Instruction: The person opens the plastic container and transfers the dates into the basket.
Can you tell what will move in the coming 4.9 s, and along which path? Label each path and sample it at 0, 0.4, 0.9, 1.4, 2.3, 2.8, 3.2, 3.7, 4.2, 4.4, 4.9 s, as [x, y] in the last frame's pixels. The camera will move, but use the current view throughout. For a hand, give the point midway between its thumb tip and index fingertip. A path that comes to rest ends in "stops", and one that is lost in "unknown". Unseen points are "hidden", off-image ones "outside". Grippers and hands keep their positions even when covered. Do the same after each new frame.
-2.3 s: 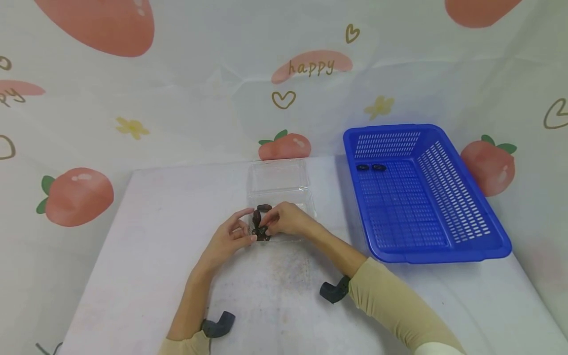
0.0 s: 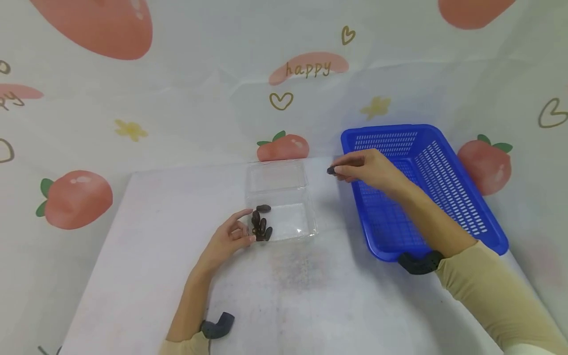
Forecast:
dark brown date: [332, 171] [361, 157] [382, 151] [392, 156] [392, 167] stops
right hand: [333, 169] [362, 154] [383, 149] [392, 154] [395, 165] [397, 160] [394, 147] [389, 146] [373, 156] [364, 164] [340, 183]

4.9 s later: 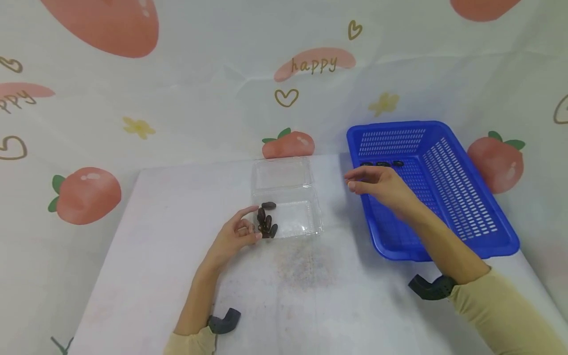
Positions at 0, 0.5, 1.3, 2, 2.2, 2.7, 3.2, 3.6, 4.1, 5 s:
dark brown date: [273, 230] [273, 230] [273, 230] [273, 230] [273, 230] [273, 232] [273, 231] [275, 224] [287, 207] [343, 168]
right hand: [345, 180] [320, 197] [283, 217] [274, 223] [274, 226] [272, 235] [271, 232] [274, 227] [287, 207] [346, 163]

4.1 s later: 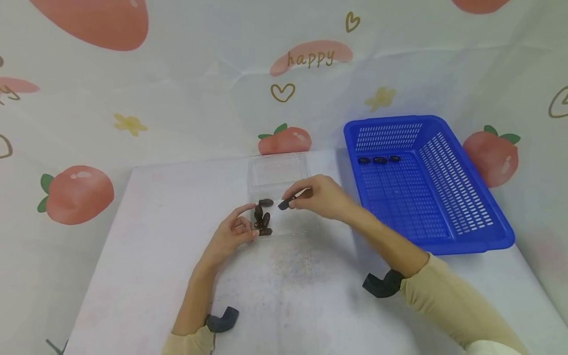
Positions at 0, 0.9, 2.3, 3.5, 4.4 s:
dark brown date: [284, 204] [340, 164] [366, 160] [367, 173] [368, 173]
right hand: [284, 203] [343, 159] [374, 155] [373, 170] [367, 152]

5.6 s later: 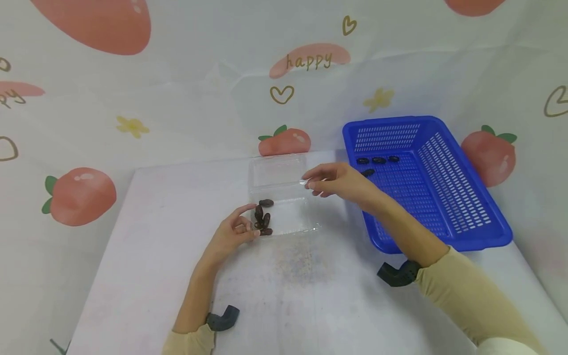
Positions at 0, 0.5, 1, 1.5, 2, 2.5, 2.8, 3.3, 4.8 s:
dark brown date: [266, 220] [266, 220] [266, 220] [266, 220] [267, 218] [267, 218] [267, 215] [269, 208] [353, 169]
right hand: [304, 183] [276, 200] [266, 210] [267, 213] [265, 219] [264, 220] [263, 215] [268, 208] [356, 168]

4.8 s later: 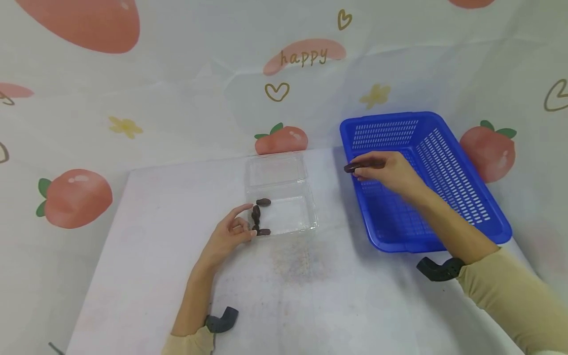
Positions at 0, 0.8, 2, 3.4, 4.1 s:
dark brown date: [351, 168] [380, 166] [383, 174] stops
right hand: [353, 166] [385, 163] [390, 172] [382, 164] [333, 181]

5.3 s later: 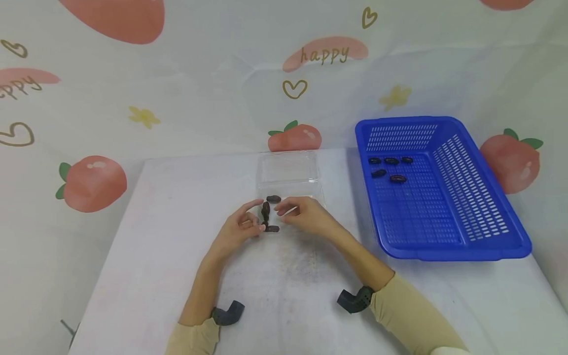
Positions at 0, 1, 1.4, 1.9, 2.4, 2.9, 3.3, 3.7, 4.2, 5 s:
dark brown date: [272, 229] [271, 228] [272, 226] [276, 207] [303, 203] [340, 192] [377, 183] [400, 176] [412, 172] [416, 175]
right hand: [276, 216] [269, 230] [270, 227] [275, 207] [302, 200] [342, 190] [377, 180] [405, 173] [417, 168] [421, 172]

